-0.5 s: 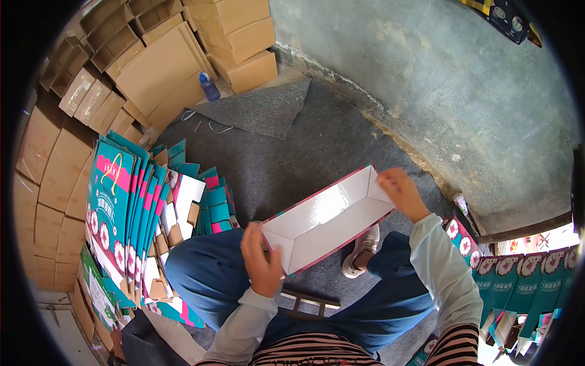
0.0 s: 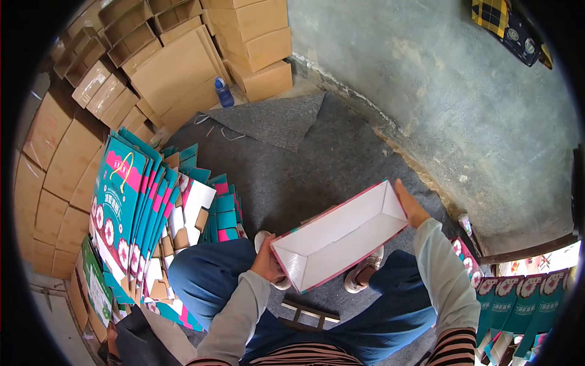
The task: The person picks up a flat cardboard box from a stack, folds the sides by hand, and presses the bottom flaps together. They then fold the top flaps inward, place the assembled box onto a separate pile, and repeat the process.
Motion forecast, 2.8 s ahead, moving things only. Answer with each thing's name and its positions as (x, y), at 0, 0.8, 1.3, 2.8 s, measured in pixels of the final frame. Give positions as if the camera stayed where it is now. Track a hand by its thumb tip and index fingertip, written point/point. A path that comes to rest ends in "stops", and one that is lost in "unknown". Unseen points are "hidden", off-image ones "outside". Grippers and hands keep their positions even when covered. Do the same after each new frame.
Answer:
teal and pink cardboard gift box: (339, 235) (337, 255) (334, 240) (336, 224)
left hand: (273, 235)/(290, 235) (258, 231)/(278, 228) (278, 227)/(273, 220) (281, 217)/(280, 210)
right hand: (400, 179)/(382, 194) (392, 202)/(379, 210) (386, 212)/(379, 212) (374, 222)/(374, 204)

